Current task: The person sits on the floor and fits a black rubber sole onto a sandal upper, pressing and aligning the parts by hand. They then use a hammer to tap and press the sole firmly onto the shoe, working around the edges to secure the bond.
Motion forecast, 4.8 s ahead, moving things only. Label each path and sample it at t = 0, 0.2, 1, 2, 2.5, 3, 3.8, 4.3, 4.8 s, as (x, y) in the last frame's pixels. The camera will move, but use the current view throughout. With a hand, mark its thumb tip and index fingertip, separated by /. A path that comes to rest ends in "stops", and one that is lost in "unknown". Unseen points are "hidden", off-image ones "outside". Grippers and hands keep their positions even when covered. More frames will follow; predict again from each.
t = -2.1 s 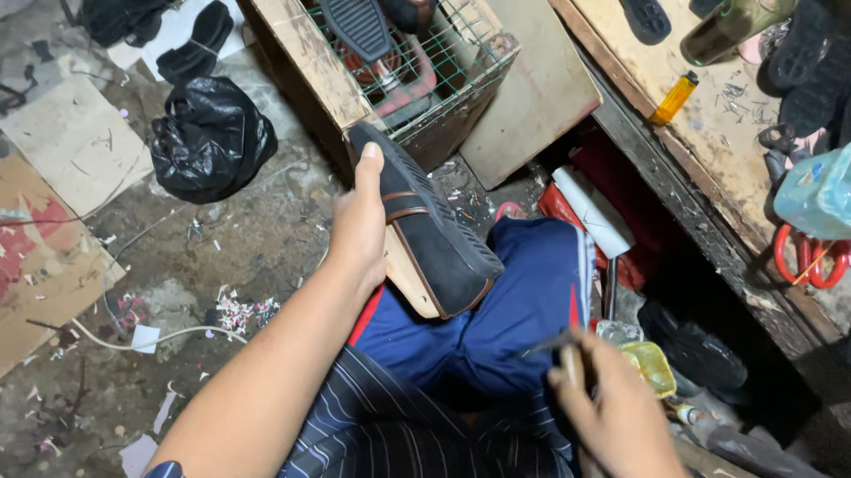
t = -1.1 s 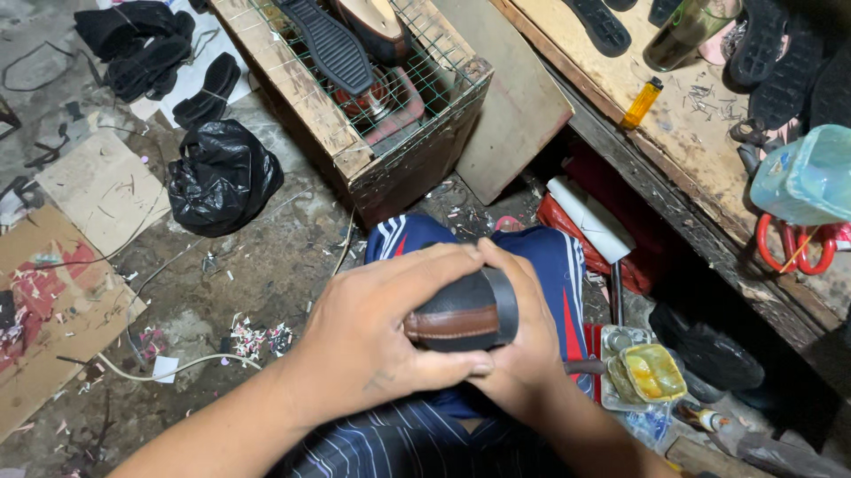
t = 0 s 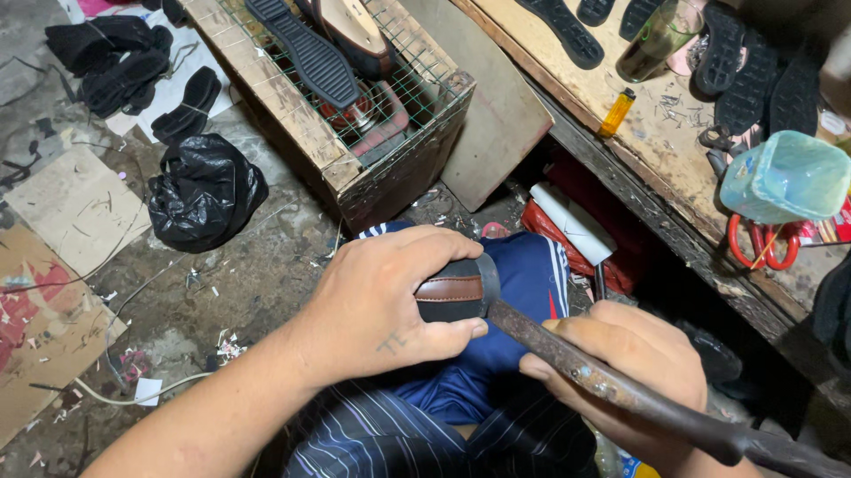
black loafer with brown trim and ribbed sole on a last: (452, 288) (443, 288) (437, 320) (424, 321) (466, 253) (468, 265) (473, 273) stops
cobbler's hammer with wooden handle: (618, 392) (601, 381) (593, 374) (572, 368) (598, 374) (532, 331) (538, 319) (518, 310) (503, 303)
left hand: (477, 333)/(471, 256) (471, 328)/(463, 253) (463, 355)/(459, 284) (458, 364)/(461, 300) (426, 255)/(426, 209) (410, 248)/(402, 236) (393, 256)/(399, 245) (426, 300)/(412, 245) (427, 284)/(413, 243)
right hand: (528, 370)/(551, 339) (512, 355)/(544, 346) (520, 376)/(559, 376) (499, 374)/(533, 353) (557, 379)/(568, 341) (515, 382)/(529, 349) (489, 350)/(509, 331) (507, 348)/(520, 315) (510, 347)/(534, 335)

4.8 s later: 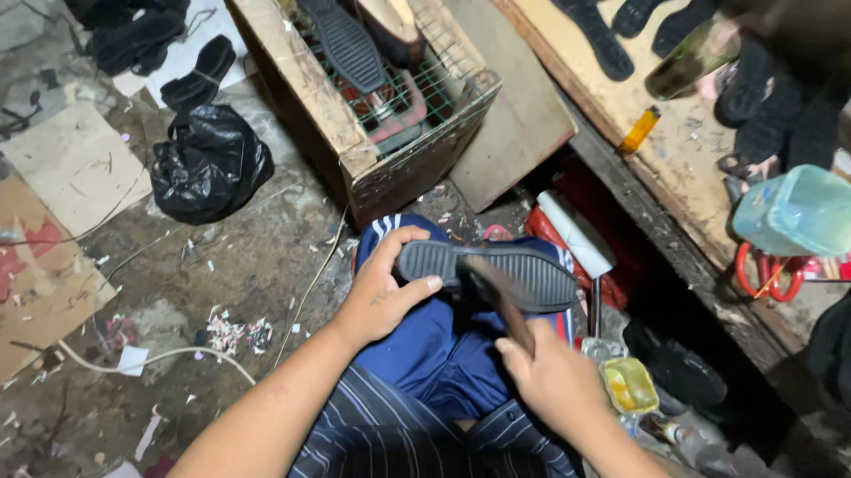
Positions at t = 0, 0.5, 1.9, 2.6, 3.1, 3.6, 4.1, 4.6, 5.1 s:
cobbler's hammer with wooden handle: (508, 308) (521, 303) (533, 323) (657, 350) (582, 314) (804, 412) (609, 356) (710, 405) (547, 362)
left hand: (438, 282)/(428, 239) (443, 253)/(427, 237) (454, 270)/(444, 244) (461, 301)/(485, 249) (493, 320)/(521, 250) (491, 322)/(521, 254) (493, 321)/(554, 261) (491, 320)/(552, 260) (485, 312)/(537, 240)
right hand: (510, 352)/(534, 342) (524, 355)/(535, 352) (524, 361)/(548, 339) (606, 383)/(617, 354) (579, 378)/(577, 380) (689, 422)/(694, 401) (595, 379)/(601, 372) (632, 423)/(630, 415) (546, 394)/(570, 401)

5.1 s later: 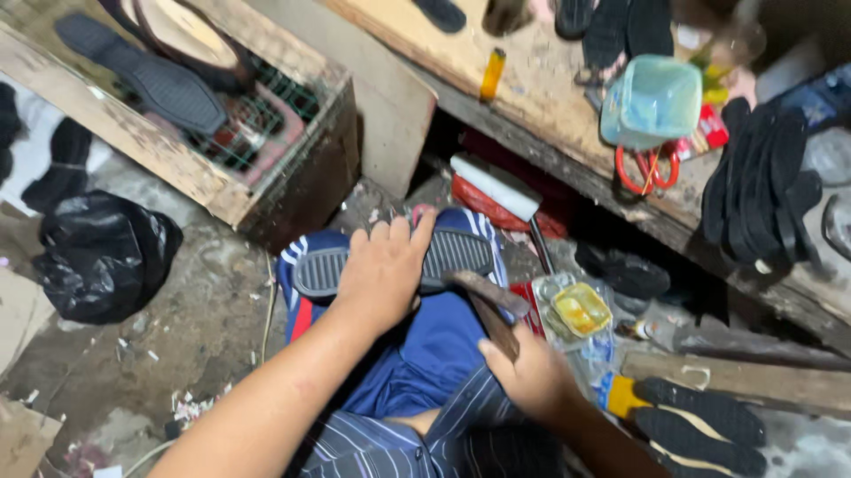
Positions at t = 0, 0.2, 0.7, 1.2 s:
black loafer with brown trim and ribbed sole on a last: (395, 267) (401, 262) (389, 278) (369, 318)
cobbler's hammer with wooden handle: (491, 319) (504, 304) (530, 291) (499, 314)
left hand: (412, 298)/(431, 212) (372, 313)/(371, 226) (338, 269)/(336, 238) (348, 256)/(351, 262)
right hand: (499, 348)/(522, 346) (506, 348)/(511, 337) (510, 288)/(501, 286) (466, 333)/(472, 331)

